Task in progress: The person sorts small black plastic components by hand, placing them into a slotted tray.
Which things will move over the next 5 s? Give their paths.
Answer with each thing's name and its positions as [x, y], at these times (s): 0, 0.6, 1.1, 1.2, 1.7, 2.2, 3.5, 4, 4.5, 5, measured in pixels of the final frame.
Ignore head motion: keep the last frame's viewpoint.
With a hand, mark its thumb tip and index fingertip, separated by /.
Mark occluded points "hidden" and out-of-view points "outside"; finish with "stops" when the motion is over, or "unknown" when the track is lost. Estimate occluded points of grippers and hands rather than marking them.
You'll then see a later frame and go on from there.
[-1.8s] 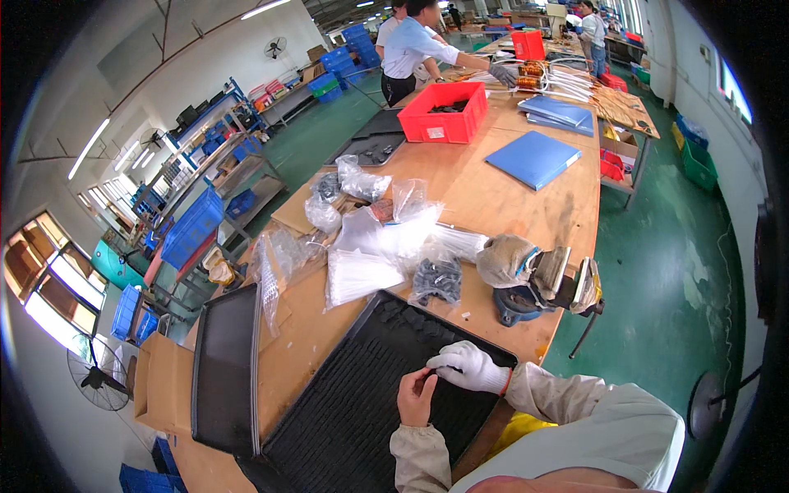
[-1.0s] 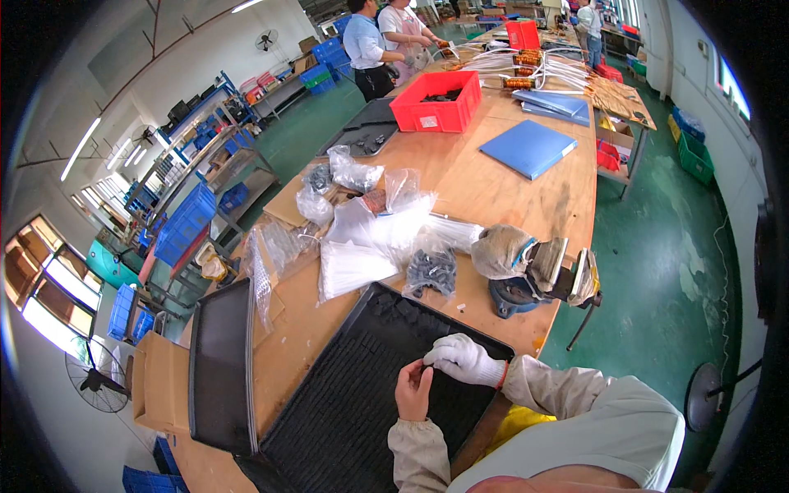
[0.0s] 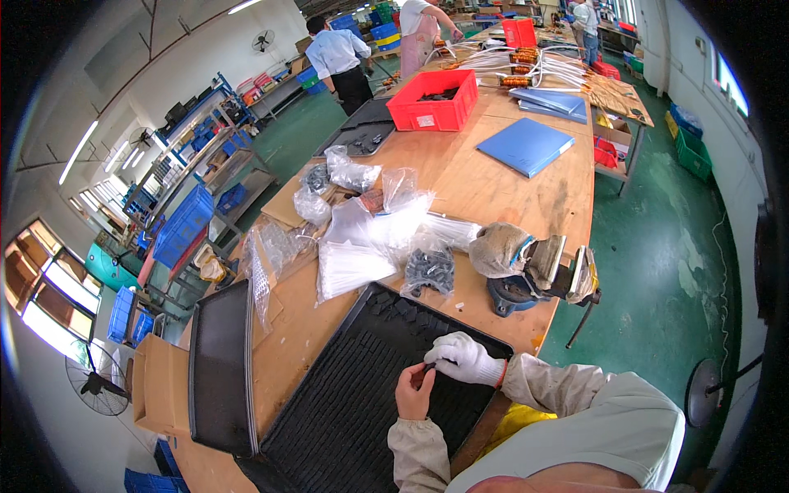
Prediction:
small black plastic component: [424, 369] [423, 365] [421, 367] [423, 367] [423, 366] [423, 368] [406, 370] [424, 368] stops
left hand: [431, 370]/[423, 365] [426, 370]/[420, 365] [423, 370]/[417, 367] [425, 370]/[419, 365] [425, 369]/[420, 365] [422, 370]/[419, 366] [411, 369]/[408, 369] [427, 372]/[423, 368] stops

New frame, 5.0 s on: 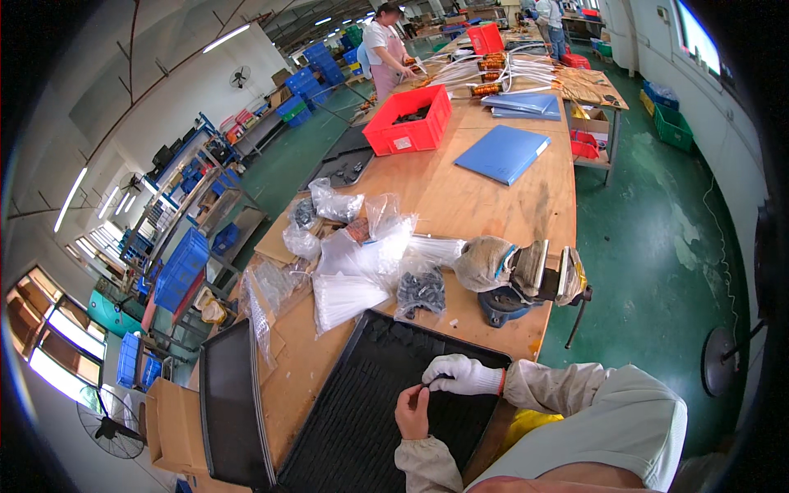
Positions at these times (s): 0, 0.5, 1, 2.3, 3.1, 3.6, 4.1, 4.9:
small black plastic component: [424, 386] [425, 385] [425, 386] [377, 368] hidden hidden hidden hidden
left hand: [425, 390]/[421, 386] [426, 389]/[423, 385] [426, 389]/[422, 386] [378, 374]/[373, 370] [387, 364]/[380, 358] [428, 372]/[414, 364] [422, 372]/[409, 367] [427, 382]/[416, 375]
right hand: [433, 388]/[431, 381] [435, 388]/[434, 381] [434, 388]/[433, 381] [471, 362]/[473, 356] [466, 363]/[467, 357] [429, 315]/[426, 306] [428, 310]/[423, 299] [424, 328]/[422, 318]

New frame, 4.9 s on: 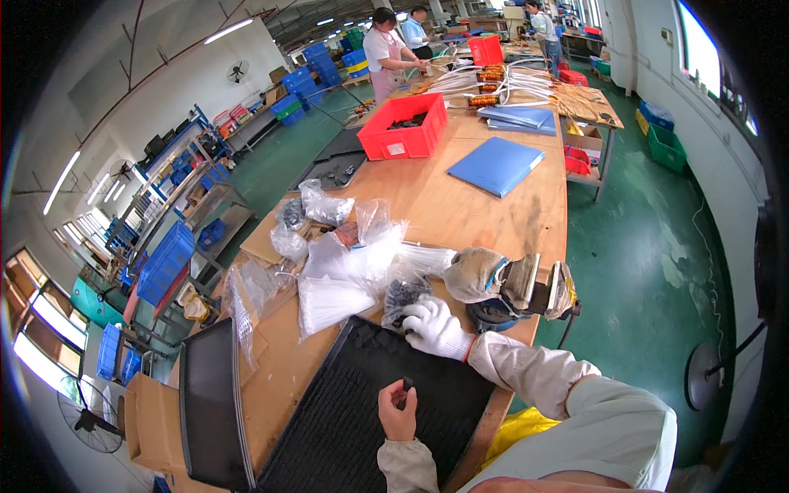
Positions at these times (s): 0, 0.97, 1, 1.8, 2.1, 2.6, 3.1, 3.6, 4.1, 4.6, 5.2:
small black plastic component: [407, 385] [380, 396] [381, 396] [313, 444] [330, 440] hidden hidden hidden hidden hidden hidden
left hand: [413, 390]/[402, 383] [377, 400]/[376, 395] [377, 400]/[377, 395] [316, 442]/[311, 440] [332, 442]/[324, 441] [332, 437]/[325, 439] [376, 401]/[375, 401] [381, 401]/[378, 397] stops
right hand: [412, 336]/[411, 326] [398, 391]/[389, 388] [399, 394]/[390, 391] [400, 368]/[392, 371] [396, 368]/[389, 371] [390, 383]/[386, 386] [390, 393]/[384, 389] stops

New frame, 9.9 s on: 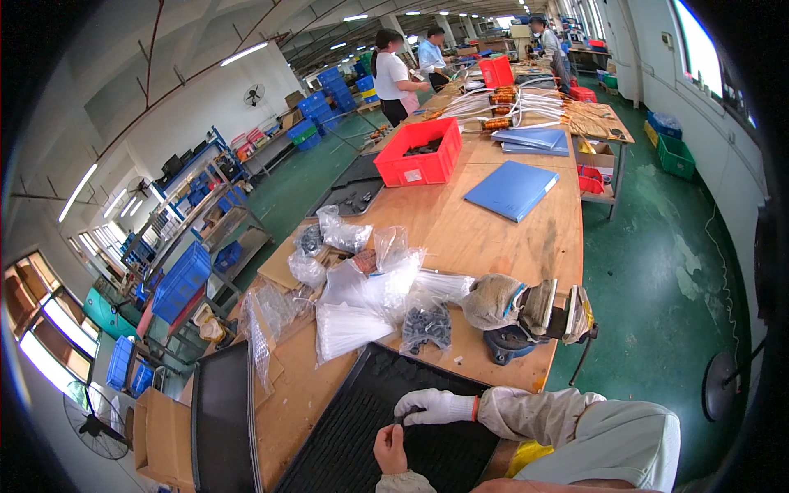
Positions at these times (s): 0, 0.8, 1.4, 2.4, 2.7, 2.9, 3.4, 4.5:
small black plastic component: [398, 420] [403, 421] [403, 421] [402, 422] [401, 422] [400, 423] [403, 422] [341, 391]
left hand: [397, 425]/[397, 427] [400, 425]/[401, 426] [400, 425]/[400, 426] [403, 426]/[401, 426] [402, 425]/[399, 425] [401, 426]/[398, 425] [403, 426]/[400, 422] [354, 391]/[349, 388]

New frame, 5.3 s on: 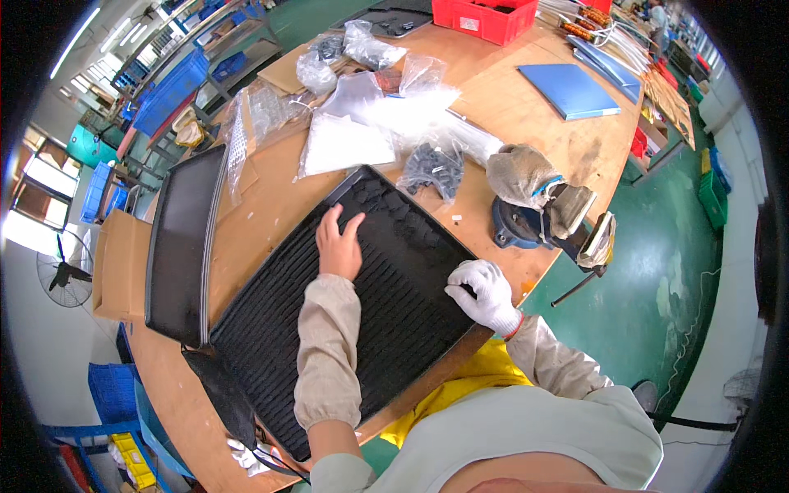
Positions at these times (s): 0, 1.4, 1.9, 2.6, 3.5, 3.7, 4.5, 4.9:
small black plastic component: hidden [390, 264] [390, 260] [393, 261] [373, 264] [379, 265] stops
left hand: [354, 236]/[364, 221] [391, 271]/[386, 265] [393, 270]/[387, 263] [397, 271]/[390, 263] [371, 274]/[368, 268] [377, 274]/[373, 268] stops
right hand: [451, 289]/[456, 283] [425, 190]/[419, 180] [423, 187]/[418, 179] [427, 187]/[425, 177] [390, 260]/[385, 252] [392, 257]/[386, 246] [392, 257]/[388, 250] [389, 267]/[387, 258]

